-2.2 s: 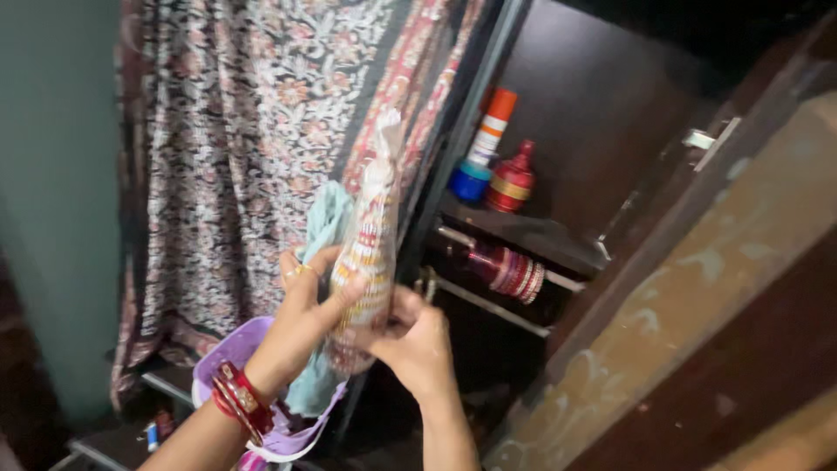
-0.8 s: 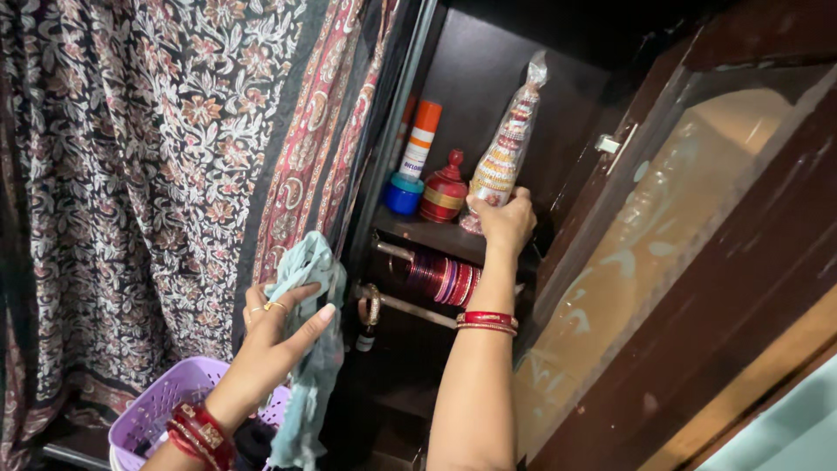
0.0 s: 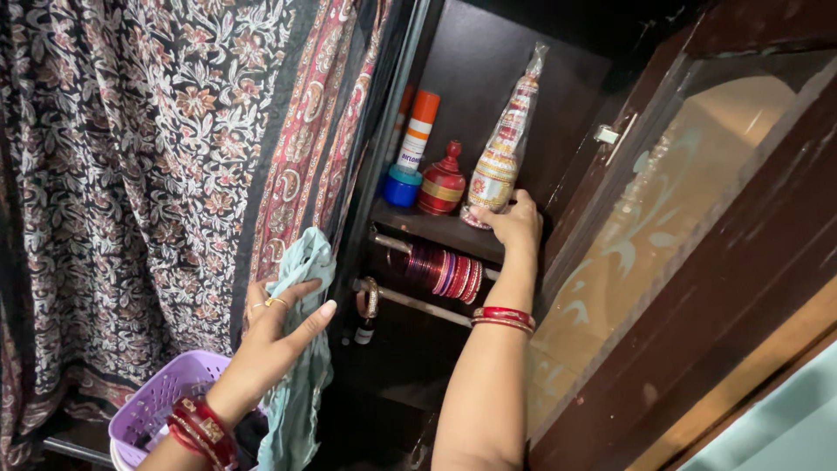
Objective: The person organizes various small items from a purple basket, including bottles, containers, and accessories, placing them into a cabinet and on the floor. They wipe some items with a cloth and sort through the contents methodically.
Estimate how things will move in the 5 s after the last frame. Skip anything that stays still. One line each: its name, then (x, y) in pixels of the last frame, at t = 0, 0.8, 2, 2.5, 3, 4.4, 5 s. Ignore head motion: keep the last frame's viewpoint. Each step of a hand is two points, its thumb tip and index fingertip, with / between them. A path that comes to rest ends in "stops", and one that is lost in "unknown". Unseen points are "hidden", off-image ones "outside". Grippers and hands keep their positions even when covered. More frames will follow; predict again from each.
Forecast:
tall ornate container in plastic wrap: (505, 147) (398, 268) stops
light blue cloth: (306, 340) (295, 356) outside (270, 428) (297, 388) (300, 396) outside
purple plastic basket: (186, 416) (186, 416) (186, 416) (186, 416) (186, 416) (174, 410) (129, 398)
blue and white medicine box: hidden hidden (152, 431) (152, 431) (126, 454) (130, 467) (130, 467)
left hand: (327, 312)/(317, 284) (323, 329)/(312, 303) (192, 445)/(218, 461) (227, 437)/(236, 447) outside outside outside
right hand: (474, 212)/(506, 201) (463, 220)/(498, 212) (275, 425)/(258, 433) (271, 420)/(280, 399) (301, 383)/(315, 368) (305, 389)/(320, 374) (163, 469)/(190, 463)

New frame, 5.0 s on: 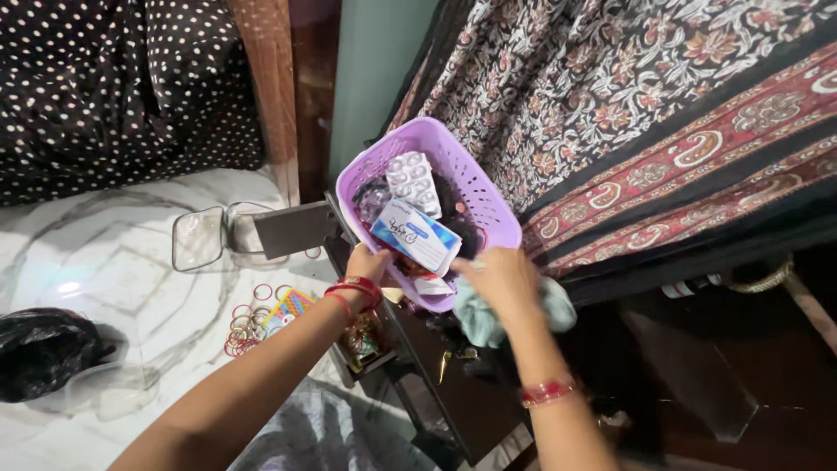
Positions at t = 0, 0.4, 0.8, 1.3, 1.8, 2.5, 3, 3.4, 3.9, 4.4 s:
light blue cloth: (504, 314) (500, 315) (527, 285) (539, 290) (498, 293) (459, 280) (495, 278) (505, 310) (456, 327) (390, 384)
purple plastic basket: (429, 213) (442, 224) (439, 229) (456, 237) (491, 262) stops
white and green tube with red cap: (429, 285) (431, 275) (507, 233) (508, 231) (469, 228) (486, 272) (501, 312) (498, 304) (457, 240) (470, 226)
left hand: (388, 254)/(392, 251) (404, 252)/(398, 252) (423, 264)/(415, 269) (438, 258)/(427, 255) (436, 220)/(463, 231) (482, 291)/(499, 264) (508, 337)/(499, 300) (497, 326)/(508, 287) (468, 241)/(468, 178) (493, 195)/(508, 167)
right hand: (458, 268)/(482, 275) (456, 272)/(458, 270) (531, 238)/(536, 232) (551, 240)/(561, 232) (502, 270)/(507, 262) (463, 274)/(520, 226) (550, 247)/(549, 218) (567, 250)/(567, 225) (465, 322)/(499, 248) (408, 338)/(419, 311)

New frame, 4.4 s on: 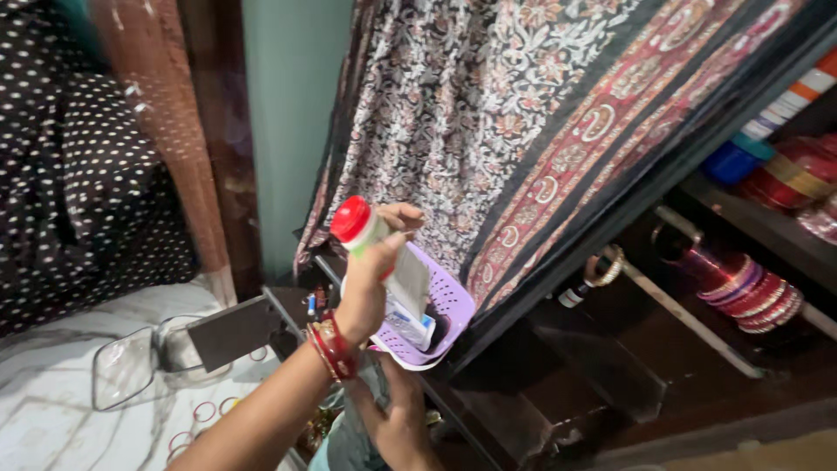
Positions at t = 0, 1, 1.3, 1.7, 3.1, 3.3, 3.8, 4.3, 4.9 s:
light blue cloth: (351, 425) (388, 428) (379, 424) (378, 424) (338, 414) (319, 416) (286, 434) (282, 463) (335, 454)
purple plastic basket: (416, 306) (416, 306) (416, 306) (416, 306) (416, 306) (416, 306) (392, 319) (382, 321) (406, 333)
white and green tube with red cap: (383, 254) (586, 313) (593, 313) (583, 311) stops
left hand: (395, 242)/(402, 227) (396, 354)/(402, 359) (385, 351)/(389, 360) (387, 349)/(389, 359) (335, 348)/(332, 353) (318, 351)/(319, 363) (285, 364)/(287, 378) (299, 380)/(297, 396) (367, 379)/(353, 394)
right hand: (360, 378)/(365, 360) (557, 315)/(587, 303) (574, 311)/(596, 298) (567, 309)/(585, 294) (504, 341)/(511, 332) (439, 344)/(458, 341) (395, 374)/(386, 372) (401, 395)/(393, 392) (389, 389)/(383, 387)

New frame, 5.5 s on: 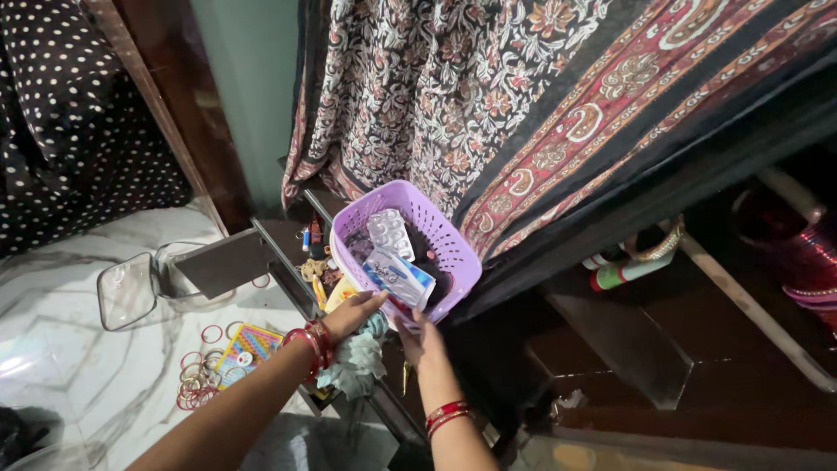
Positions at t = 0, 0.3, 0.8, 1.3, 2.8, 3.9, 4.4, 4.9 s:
light blue cloth: (356, 358) (352, 362) (352, 358) (343, 345) (366, 261) (374, 325) (355, 328) (364, 336)
left hand: (383, 294)/(378, 297) (377, 295)/(376, 303) (362, 303)/(356, 311) (351, 298)/(351, 293) (347, 300)/(345, 281) (324, 280)/(304, 326) (325, 274)/(334, 340) (347, 305)/(345, 256)
right hand: (415, 308)/(408, 306) (449, 314)/(458, 318) (458, 269)/(455, 252) (461, 263)/(461, 259) (362, 259)/(381, 230) (383, 286)/(397, 253) (346, 330)/(360, 265) (369, 298)/(383, 261)

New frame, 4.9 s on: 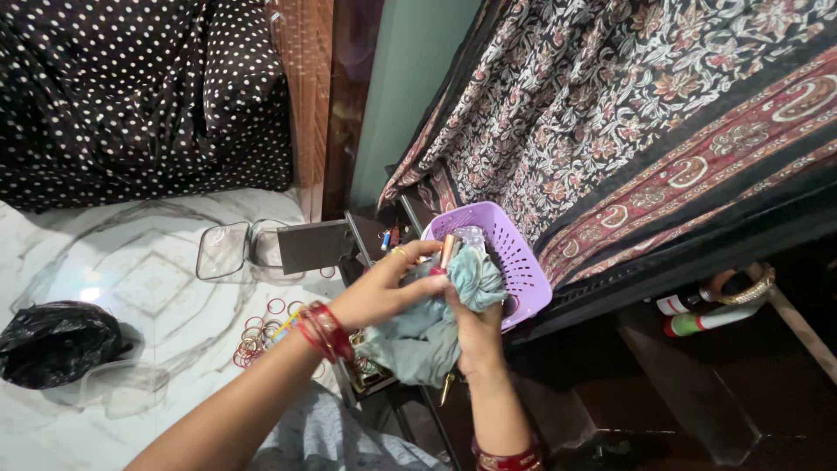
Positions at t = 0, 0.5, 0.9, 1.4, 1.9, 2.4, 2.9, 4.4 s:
light blue cloth: (434, 321) (432, 328) (446, 312) (437, 281) (432, 281) (464, 336) (486, 398) (428, 386)
maroon nail polish with gold cap: (443, 259) (436, 267) (412, 240) (408, 249) (405, 258) (452, 289) (518, 326) (705, 353)
left hand: (440, 286)/(441, 246) (443, 295)/(441, 242) (413, 256)/(422, 233) (418, 257)/(429, 259) (403, 244)/(412, 255) (446, 281)/(459, 277) (505, 321)/(508, 316) (457, 362)/(444, 337)
right hand: (448, 288)/(463, 260) (446, 288)/(449, 272) (476, 284)/(483, 263) (442, 288)/(467, 236) (434, 290)/(454, 265) (480, 317)/(502, 298) (508, 337)/(522, 316) (688, 350)/(709, 356)

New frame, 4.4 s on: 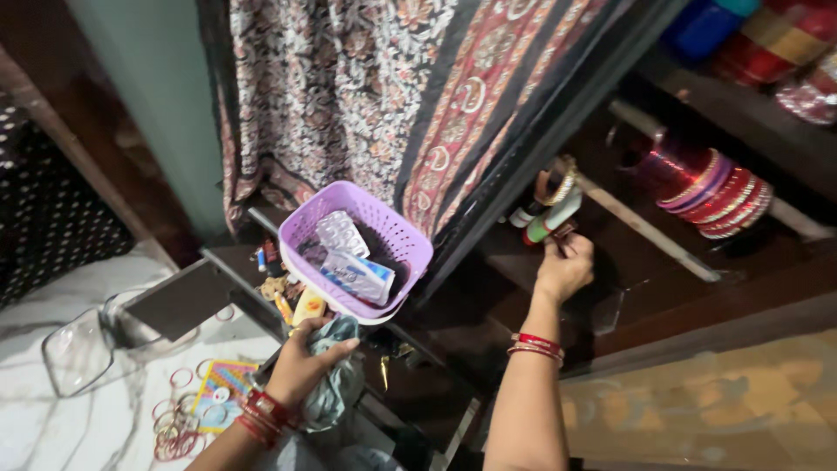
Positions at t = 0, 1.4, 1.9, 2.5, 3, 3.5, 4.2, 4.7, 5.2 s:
light blue cloth: (332, 379) (226, 365) (237, 347) (248, 344) (255, 350) (260, 331) (246, 337) (266, 335) (252, 294)
maroon nail polish with gold cap: (562, 233) (499, 228) stops
small bottle with orange cap: hidden hidden hidden hidden hidden (352, 252) (335, 233) (226, 249) (154, 279)
blue and white medicine box: (357, 277) (349, 268) (347, 258) (366, 254) (342, 266) hidden hidden hidden hidden
silver pill blister pack: (340, 234) (340, 234) (325, 221) (349, 223) (371, 265) (392, 303) hidden hidden hidden
left hand: (350, 344)/(334, 326) (223, 334)/(209, 324) (237, 324)/(223, 316) (241, 322)/(224, 315) (257, 326)/(241, 321) (260, 305)/(241, 300) (248, 306)/(237, 296) (252, 262)/(245, 253) (185, 277)/(167, 273)
right hand: (549, 237)/(565, 233) (361, 273)/(367, 251) (358, 265)/(370, 252) (388, 266)/(389, 255) (339, 269)/(332, 243) (361, 273)/(373, 268) (333, 236)/(338, 230) (264, 255)/(273, 223) (276, 284)/(265, 277)

